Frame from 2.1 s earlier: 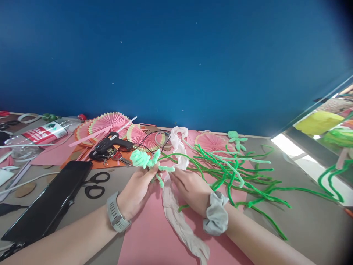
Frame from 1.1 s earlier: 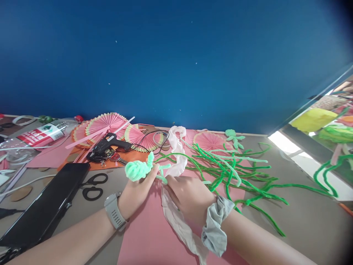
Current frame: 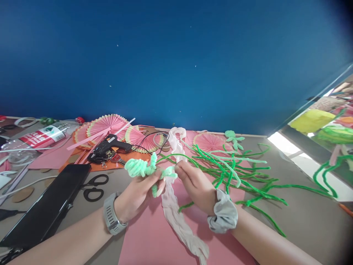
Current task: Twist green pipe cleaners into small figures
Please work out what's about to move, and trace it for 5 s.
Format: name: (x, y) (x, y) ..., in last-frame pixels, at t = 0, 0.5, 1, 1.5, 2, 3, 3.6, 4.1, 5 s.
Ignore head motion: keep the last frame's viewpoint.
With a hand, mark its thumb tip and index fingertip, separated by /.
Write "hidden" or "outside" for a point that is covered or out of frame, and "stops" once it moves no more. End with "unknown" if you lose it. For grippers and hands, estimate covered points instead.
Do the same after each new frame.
mint green pipe cleaner figure: (148, 169) (145, 169) (144, 166) (151, 174) (144, 174) (151, 182) (150, 176) (146, 176) (153, 173)
left hand: (163, 172)/(158, 192) (160, 170)/(154, 186) (158, 167)/(151, 183) (168, 178)/(164, 192) (160, 179)/(167, 181) (166, 183)/(169, 186) (165, 175)/(165, 184) (164, 179)/(167, 185) (162, 174)/(158, 194)
right hand: (176, 170)/(178, 180) (182, 173)/(178, 178) (181, 173)/(179, 179) (180, 167)/(180, 175) (176, 171)/(175, 176) (176, 179)/(173, 181) (176, 178)/(173, 181) (171, 184)/(171, 186) (178, 178)/(173, 180)

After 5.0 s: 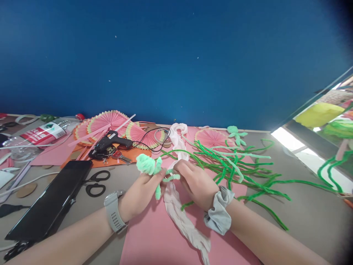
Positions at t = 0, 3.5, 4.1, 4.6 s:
mint green pipe cleaner figure: (154, 169) (160, 174) (156, 172) (163, 180)
left hand: (163, 170)/(159, 189) (170, 179)/(172, 185) (164, 177)/(172, 174) (170, 185)/(173, 192)
right hand: (179, 174)/(174, 175) (176, 168)/(176, 177) (174, 180)/(172, 182) (179, 173)/(174, 178)

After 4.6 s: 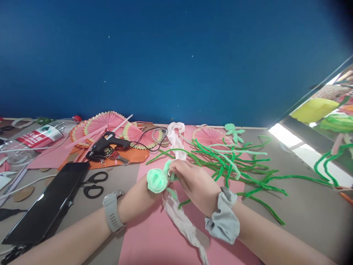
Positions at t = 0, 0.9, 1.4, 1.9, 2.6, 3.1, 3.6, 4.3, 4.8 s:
mint green pipe cleaner figure: (160, 180) (159, 166) (162, 169) (158, 173) (160, 164) (160, 166) (160, 172) (159, 171) (157, 164)
left hand: (167, 184)/(170, 191) (164, 172)/(158, 191) (168, 175)/(162, 193) (159, 177)/(165, 181) (162, 174)/(163, 181) (165, 172)/(163, 187) (165, 178)/(168, 177) (165, 176)/(172, 173) (163, 170)/(162, 184)
right hand: (176, 172)/(171, 177) (176, 168)/(171, 166) (172, 166)/(176, 170) (170, 170)/(170, 183) (172, 176)/(166, 177) (171, 165)/(173, 174) (171, 173)/(171, 182) (169, 168)/(174, 182) (168, 170)/(173, 182)

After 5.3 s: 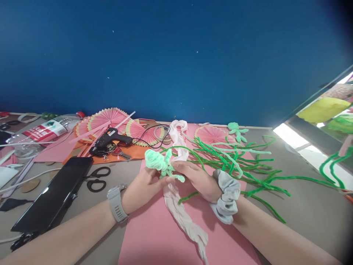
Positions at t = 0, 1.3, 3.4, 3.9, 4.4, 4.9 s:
mint green pipe cleaner figure: (162, 163) (162, 158) (160, 166) (160, 165) (163, 171) (161, 164)
left hand: (171, 175)/(171, 177) (162, 162)/(168, 160) (164, 172)/(168, 175) (163, 170)/(168, 173) (161, 174)/(168, 174) (164, 168)/(168, 177)

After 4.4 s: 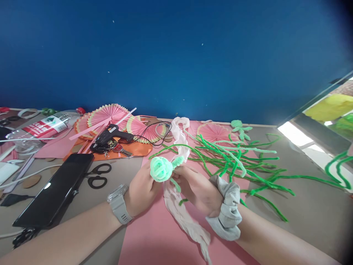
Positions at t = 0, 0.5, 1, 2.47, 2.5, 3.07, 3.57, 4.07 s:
mint green pipe cleaner figure: (165, 169) (163, 161) (162, 159) (152, 154) (152, 154) (143, 157) (145, 152) (148, 152)
left hand: (162, 172)/(170, 172) (165, 165)/(169, 174) (167, 165)/(166, 176) (160, 157)/(158, 178) (160, 157)/(159, 178) (156, 156)/(156, 172) (157, 156)/(152, 170) (156, 158)/(155, 174)

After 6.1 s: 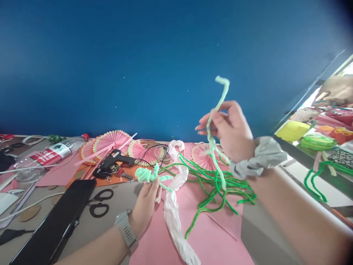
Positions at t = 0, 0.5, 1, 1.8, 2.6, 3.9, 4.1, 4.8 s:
mint green pipe cleaner figure: (151, 176) (157, 182) (155, 179) (155, 189) (153, 174) (171, 217) (174, 225) (172, 235)
long mint green pipe cleaner: (211, 132) (187, 182) (175, 177) (172, 185) (171, 183) (191, 193) (199, 230) (192, 185)
left hand: (159, 179)/(157, 197) (165, 184)/(179, 187) (163, 181)/(168, 188) (168, 191)/(171, 186) (164, 181)/(160, 187) unknown
right hand: (214, 111)/(218, 112) (191, 150)/(195, 153) (189, 156)/(191, 162) (196, 175)/(190, 176) (190, 187)/(188, 192) (201, 185)/(195, 189) (201, 185)/(194, 188) (199, 194)/(195, 202)

